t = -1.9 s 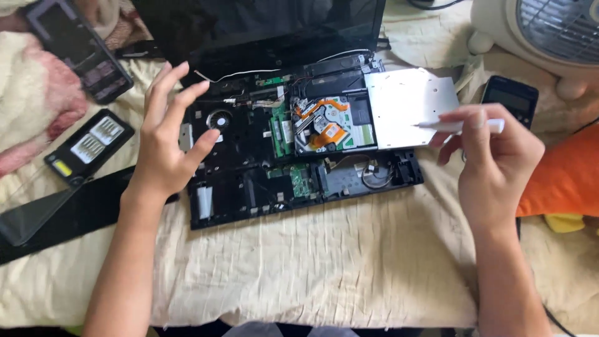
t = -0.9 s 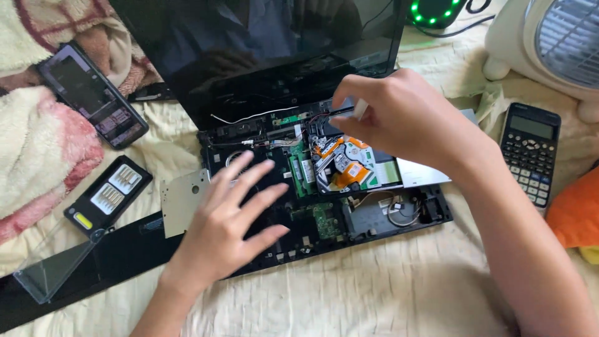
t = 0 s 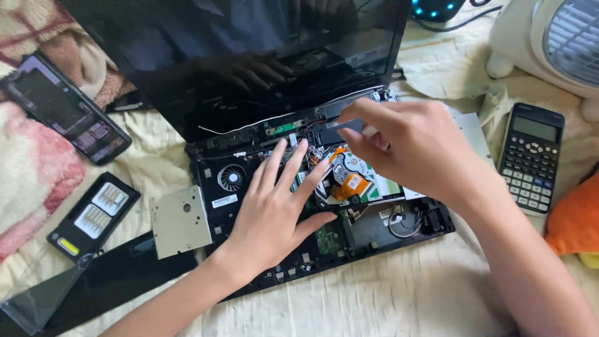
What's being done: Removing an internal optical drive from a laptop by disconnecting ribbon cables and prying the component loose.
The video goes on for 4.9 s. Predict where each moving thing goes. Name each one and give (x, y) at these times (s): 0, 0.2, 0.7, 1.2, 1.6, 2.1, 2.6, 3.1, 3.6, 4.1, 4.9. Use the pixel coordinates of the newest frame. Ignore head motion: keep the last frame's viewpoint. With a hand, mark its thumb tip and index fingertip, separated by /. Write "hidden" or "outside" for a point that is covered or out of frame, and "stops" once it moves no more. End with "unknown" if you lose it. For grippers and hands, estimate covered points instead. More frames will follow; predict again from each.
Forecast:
white precision screwdriver: (365, 134) (410, 88) (326, 134) (318, 137) (316, 138) (316, 131) (326, 132) (321, 133) (313, 133) (303, 133) (308, 139)
left hand: (334, 214)/(326, 163) (325, 215)/(321, 165) (337, 222)/(326, 167) (335, 222)/(322, 162) (333, 219)/(321, 164) (334, 220)/(322, 164) (331, 219)/(321, 167) (290, 158)/(287, 140) (316, 139)/(311, 124) (294, 131)/(299, 118) (301, 138)/(316, 112)
right hand: (350, 132)/(346, 123) (392, 85)/(387, 73) (318, 138)/(306, 123) (311, 132)/(311, 125) (312, 133)/(309, 128) (308, 133)/(299, 110) (316, 136)/(310, 125) (319, 144)/(300, 75) (414, 132)/(409, 88) (460, 139)/(461, 129) (445, 150)/(436, 129)

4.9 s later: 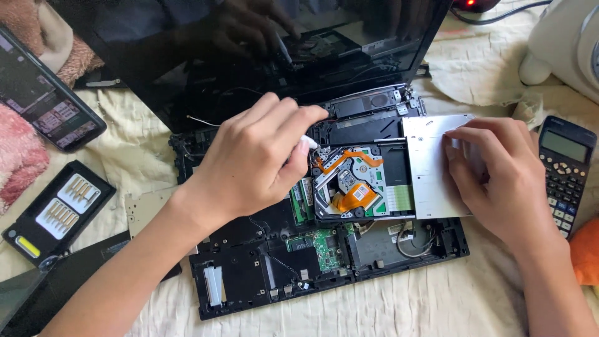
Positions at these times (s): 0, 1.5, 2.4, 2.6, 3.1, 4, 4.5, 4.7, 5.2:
white precision screwdriver: (308, 142) (308, 146) (314, 152) (317, 153) (317, 154) (319, 160) hidden hidden hidden
left hand: (300, 140)/(321, 111) (306, 141)/(321, 113) (314, 143)/(325, 115) (318, 143)/(328, 117) (317, 142)/(328, 121) (312, 148)/(329, 132) (310, 167)/(328, 147) (312, 176)/(309, 173) (310, 175)/(318, 162)

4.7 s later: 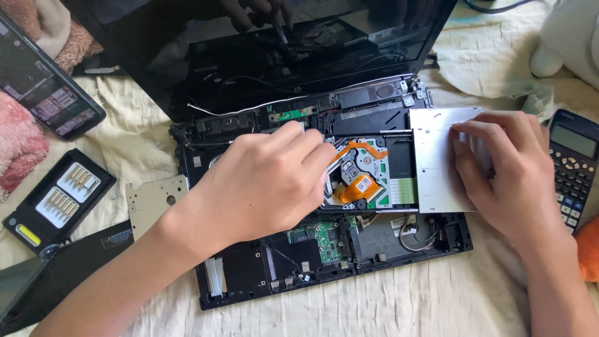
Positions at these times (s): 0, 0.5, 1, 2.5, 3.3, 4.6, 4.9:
left hand: (320, 167)/(317, 163) (317, 165)/(326, 153) (314, 167)/(351, 128) (318, 146)/(319, 133) (312, 159)/(324, 140) (334, 142)/(343, 124) (327, 143)/(342, 125)
right hand: (466, 153)/(459, 128) (466, 151)/(460, 126) (467, 148)/(465, 126) (463, 139)/(462, 122) (464, 154)/(462, 127) stops

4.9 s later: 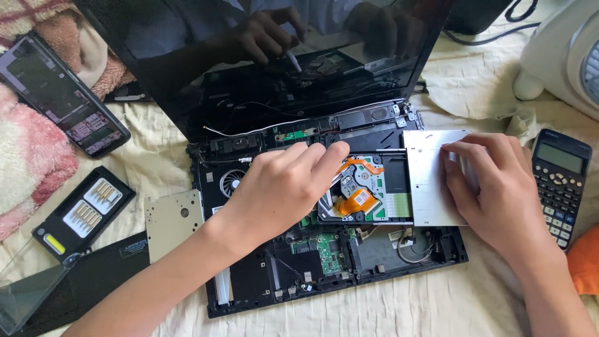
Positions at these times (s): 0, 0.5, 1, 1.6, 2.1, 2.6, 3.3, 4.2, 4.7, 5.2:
left hand: (325, 159)/(339, 144) (333, 163)/(344, 144) (324, 168)/(342, 148) (318, 173)/(328, 157) (317, 173)/(339, 146) (336, 170)/(335, 142) (324, 165)/(338, 142) (336, 166)/(342, 144) (335, 167)/(343, 144) (345, 177)/(321, 172)

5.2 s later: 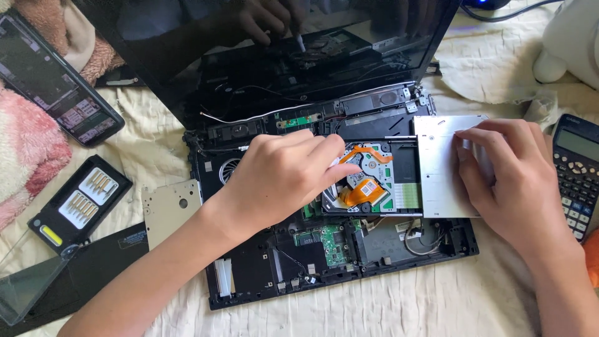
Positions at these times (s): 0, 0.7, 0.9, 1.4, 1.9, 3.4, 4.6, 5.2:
white precision screwdriver: (334, 163) (332, 152) (330, 152) (337, 150) hidden hidden hidden hidden
left hand: (354, 163)/(328, 158) (350, 157)/(336, 149) (348, 155)/(334, 150) (322, 146)/(340, 131) (337, 144)/(344, 133) (360, 144)/(353, 131) (350, 132)/(349, 125) (365, 145)/(375, 124)
right hand: (467, 157)/(465, 138) (467, 156)/(465, 136) (469, 156)/(463, 135) (472, 157)/(465, 135) (474, 158)/(464, 134) (480, 159)/(466, 132) (469, 151)/(466, 132) (465, 150)/(463, 133)

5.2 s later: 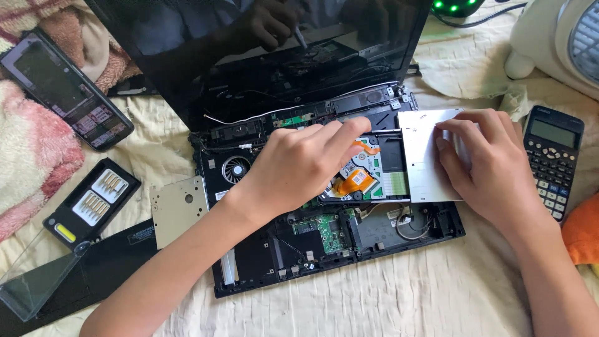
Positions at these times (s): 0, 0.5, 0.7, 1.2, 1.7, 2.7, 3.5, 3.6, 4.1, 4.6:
left hand: (352, 141)/(358, 120) (341, 151)/(357, 131) (347, 146)/(333, 148) (364, 142)/(344, 145) (354, 146)/(345, 131) (335, 136)/(357, 108) (363, 146)/(338, 145) (371, 152)/(352, 128) (343, 141)/(338, 141) (349, 145)/(348, 139)
right hand: (446, 144)/(443, 128) (447, 146)/(443, 129) (446, 145)/(443, 131) (448, 146)/(443, 129) (452, 151)/(442, 128) stops

